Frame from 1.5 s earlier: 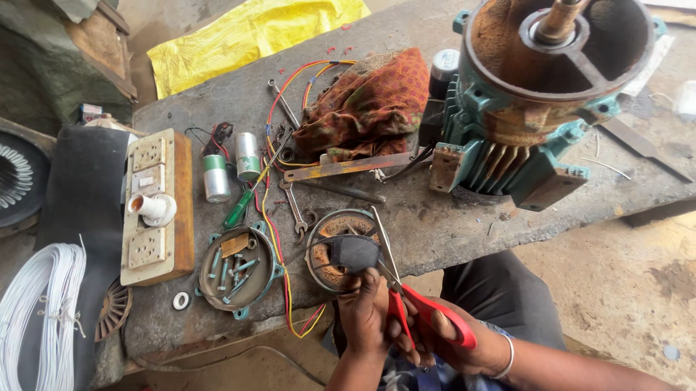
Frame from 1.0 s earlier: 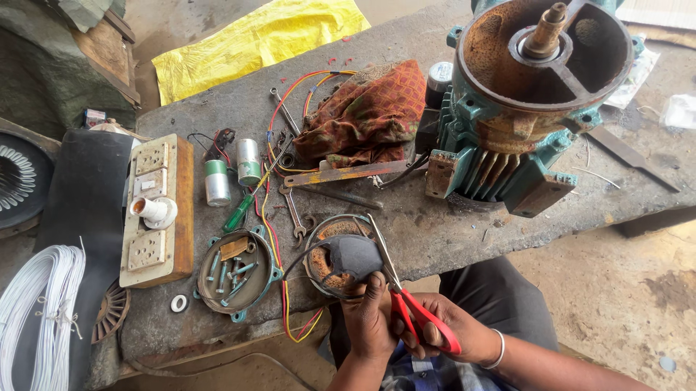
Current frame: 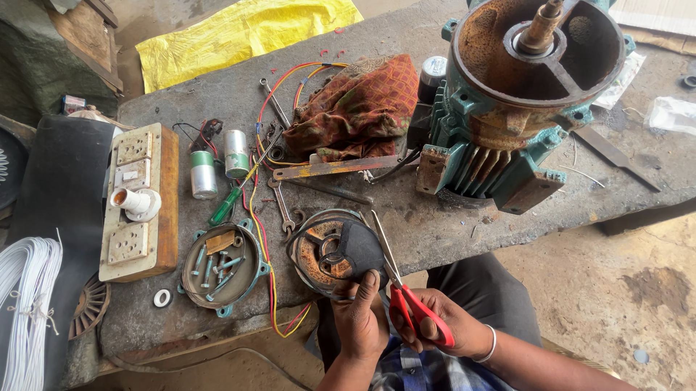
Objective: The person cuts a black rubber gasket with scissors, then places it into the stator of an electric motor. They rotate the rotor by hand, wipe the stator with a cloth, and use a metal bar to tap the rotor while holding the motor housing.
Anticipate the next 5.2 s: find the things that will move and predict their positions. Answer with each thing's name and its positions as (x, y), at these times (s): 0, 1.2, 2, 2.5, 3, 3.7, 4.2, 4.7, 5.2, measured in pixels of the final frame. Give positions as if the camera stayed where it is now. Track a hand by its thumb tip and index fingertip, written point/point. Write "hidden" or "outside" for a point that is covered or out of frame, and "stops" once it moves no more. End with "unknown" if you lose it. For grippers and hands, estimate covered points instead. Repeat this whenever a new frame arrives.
red-handled scissors: (401, 292) (401, 280) (388, 298) (390, 304) (365, 364) outside outside outside (409, 389)
black rubber gasket: (352, 252) (354, 249) (342, 260) (343, 269) (314, 313) (281, 354) (317, 381) (325, 348) (355, 333)
left hand: (370, 274)/(363, 297) (365, 279)/(365, 271) (353, 285)/(351, 276) (345, 296)/(346, 289) (314, 352)/(319, 338) (266, 375)/(272, 357) outside/(280, 357) (314, 375)/(276, 327) (347, 360)/(303, 316)
right hand: (437, 325)/(400, 324) (438, 309)/(398, 316) (425, 328)/(390, 335) (426, 341)/(386, 340) outside outside outside outside outside

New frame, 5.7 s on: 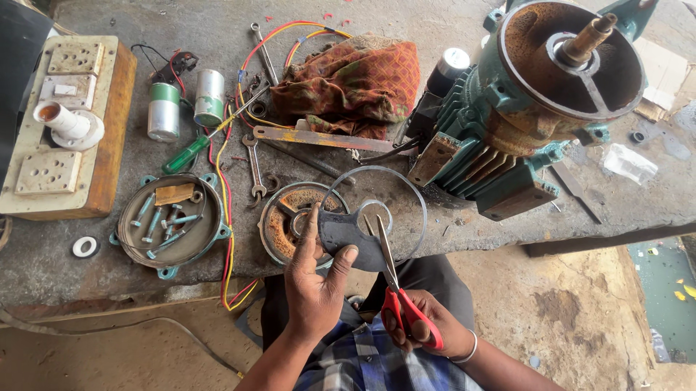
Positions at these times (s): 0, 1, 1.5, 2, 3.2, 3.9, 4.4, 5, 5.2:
red-handled scissors: (396, 293) (407, 281) (407, 287) (412, 285) (412, 279) (419, 278) (419, 282) (424, 276) (422, 275)
black rubber gasket: (365, 228) (387, 221) (390, 227) (400, 232) (404, 227) (415, 230) (419, 228) (413, 232) (408, 233)
left hand: (355, 252)/(317, 204) (375, 241)/(349, 191) (372, 237)/(362, 196) (386, 246)/(377, 204) (391, 230)/(383, 220) (398, 236)/(399, 237) (394, 241)/(393, 239) (391, 233)/(393, 240) (388, 228)/(388, 237)
right hand: (431, 329)/(395, 325) (438, 314)/(406, 312) (437, 317)/(407, 316) (444, 315)/(407, 311) (443, 310)/(407, 306) (445, 307)/(412, 303) (442, 307)/(412, 306) (455, 308)/(421, 308) (454, 305)/(422, 310)

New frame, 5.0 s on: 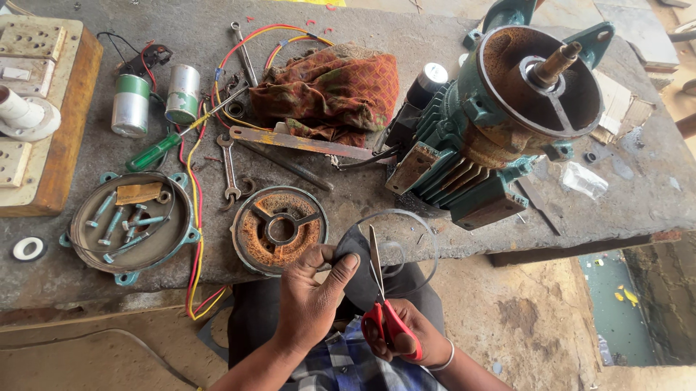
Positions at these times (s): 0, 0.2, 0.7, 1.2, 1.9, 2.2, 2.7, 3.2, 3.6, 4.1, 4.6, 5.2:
red-handled scissors: (384, 305) (382, 303) (379, 304) (382, 298) (384, 291) (385, 290) (387, 291) (393, 306) (400, 312) (404, 314) (406, 318) (408, 321)
black rubber gasket: (374, 260) (368, 260) (365, 262) (372, 271) (371, 264) (373, 262) (377, 263) (357, 267) (357, 272) (355, 271) stops
left hand: (351, 259)/(353, 267) (348, 255)/(348, 264) (352, 251)/(346, 258) (365, 267)/(358, 274) (377, 278)/(365, 246) (379, 276)/(369, 245) (379, 275)/(371, 244) (365, 274)/(358, 248) (362, 276)/(357, 249) (363, 280)/(357, 251) (359, 285)/(356, 258) (357, 275)/(357, 254)
right hand: (413, 341)/(380, 338) (412, 337)/(381, 339) (411, 337)/(379, 336) (416, 335)/(379, 328) (420, 326)/(378, 321) (419, 325)/(380, 323) (419, 328)/(380, 325) (426, 338)/(396, 339) (422, 349)/(407, 344) (429, 353)/(418, 344) (425, 356)/(424, 349) (427, 365)/(431, 350)

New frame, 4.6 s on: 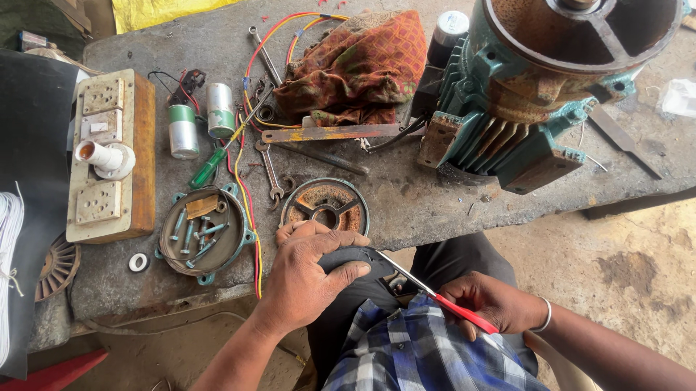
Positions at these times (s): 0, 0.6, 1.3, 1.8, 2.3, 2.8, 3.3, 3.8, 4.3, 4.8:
red-handled scissors: (438, 298) (439, 301) (440, 305) (437, 307) (436, 306) (437, 305) (445, 308) (447, 312) (449, 314) (452, 316)
black rubber gasket: (356, 261) (356, 261) (383, 264) (392, 271) (389, 273) (384, 274) (382, 280) (382, 286) (388, 290) (390, 292)
left hand: (369, 274)/(364, 246) (363, 264)/(363, 243) (372, 263)/(380, 252) (389, 269)/(390, 261) (375, 259)/(383, 261) (369, 257)/(373, 261) (371, 266)/(376, 262) (374, 270)/(376, 267) (379, 276)/(381, 271) (380, 274)/(385, 271)
right hand: (458, 337)/(463, 328) (460, 347)/(469, 329) (467, 351)/(464, 333) (484, 350)/(460, 335) (472, 356)/(462, 338) (479, 354)/(468, 336) (483, 360)/(475, 338) (481, 365)/(476, 339) (480, 365)/(478, 340) (490, 362)/(485, 342)

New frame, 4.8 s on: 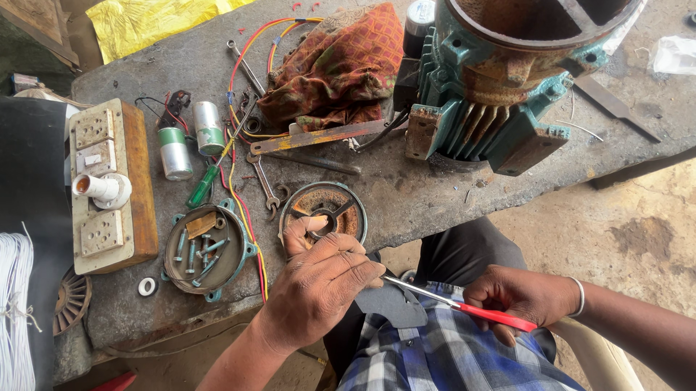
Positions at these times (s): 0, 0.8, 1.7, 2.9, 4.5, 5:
red-handled scissors: (462, 306) (471, 308) (424, 185) (419, 179) stops
black rubber gasket: (389, 292) (391, 291) (308, 239) (323, 203) stops
sealant pouch with spout: (625, 30) (625, 30) (625, 30) outside hidden hidden
left hand: (377, 275)/(382, 273) (380, 280)/(383, 279) (263, 255)/(262, 235) (328, 193)/(326, 179) unknown
right hand: (500, 352)/(494, 331) (512, 357)/(508, 332) (443, 217)/(440, 195) outside (515, 238)/(504, 220) (503, 234)/(491, 211)

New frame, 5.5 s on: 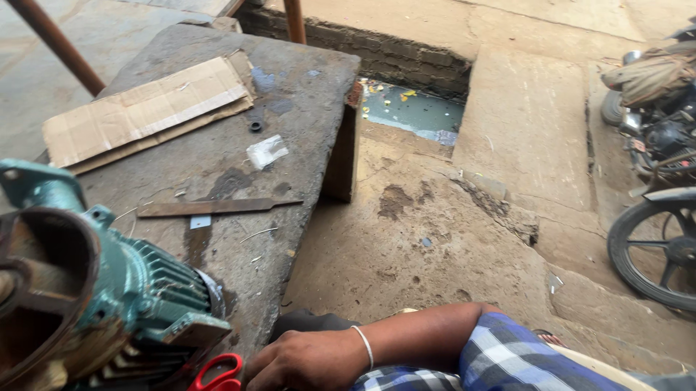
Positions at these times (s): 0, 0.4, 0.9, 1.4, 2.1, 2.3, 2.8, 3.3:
right hand: outside outside outside outside outside outside/(233, 354) outside/(222, 385) outside

